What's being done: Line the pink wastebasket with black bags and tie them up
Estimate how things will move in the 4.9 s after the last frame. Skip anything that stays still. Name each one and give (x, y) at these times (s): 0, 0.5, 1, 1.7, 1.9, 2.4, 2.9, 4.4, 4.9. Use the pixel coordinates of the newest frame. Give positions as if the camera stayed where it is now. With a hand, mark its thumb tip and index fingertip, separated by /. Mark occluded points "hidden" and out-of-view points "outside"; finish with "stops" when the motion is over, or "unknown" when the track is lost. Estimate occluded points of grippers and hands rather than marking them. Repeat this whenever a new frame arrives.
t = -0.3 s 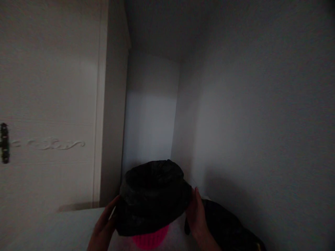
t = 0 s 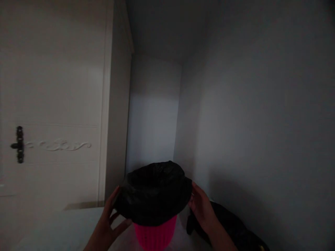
empty black trash bag: (154, 193) (159, 194) (157, 186) (159, 187) (160, 188) (162, 185) (155, 185) (33, 169) (56, 199)
left hand: (128, 215)/(118, 189) (130, 209)/(136, 194) (136, 194)/(133, 194) (147, 191)/(140, 199) (150, 192)/(143, 201) (147, 189)/(145, 195) (135, 191)/(137, 188) unknown
right hand: (192, 183)/(187, 182) (192, 184)/(186, 186) (192, 182)/(188, 182) (179, 205)/(177, 199) (180, 197)/(183, 207) (189, 180)/(187, 188) (169, 160)/(172, 164) (119, 145)/(112, 137) (196, 176)/(194, 171)

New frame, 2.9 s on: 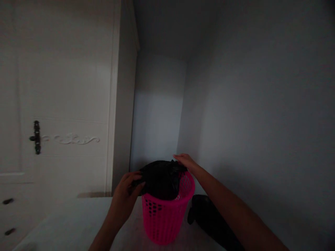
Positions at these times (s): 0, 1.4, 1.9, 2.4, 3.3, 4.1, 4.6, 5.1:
empty black trash bag: (160, 178) (53, 159) (73, 185) (92, 209) stops
black trash bag with rubbish: (212, 222) (212, 222) (212, 222) (216, 209) (173, 174) (169, 181) stops
right hand: (173, 156)/(176, 160) (127, 140)/(120, 132) (199, 172)/(197, 168) (223, 203)/(217, 198) (164, 150)/(165, 143) (167, 165)/(163, 162) (168, 161)/(162, 159) (170, 164)/(166, 165)

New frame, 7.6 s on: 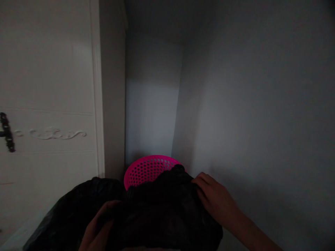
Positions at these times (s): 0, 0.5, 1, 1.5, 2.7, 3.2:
black trash bag with rubbish: (162, 213) (157, 190) (154, 185) (155, 189) (159, 195) (162, 193)
left hand: (111, 214)/(112, 205) (128, 175)/(129, 166) (137, 171)/(135, 172) (131, 172)/(127, 172) (156, 199)/(159, 193) (144, 213)/(148, 205)
right hand: (197, 188)/(189, 187) (181, 167)/(177, 160) unknown

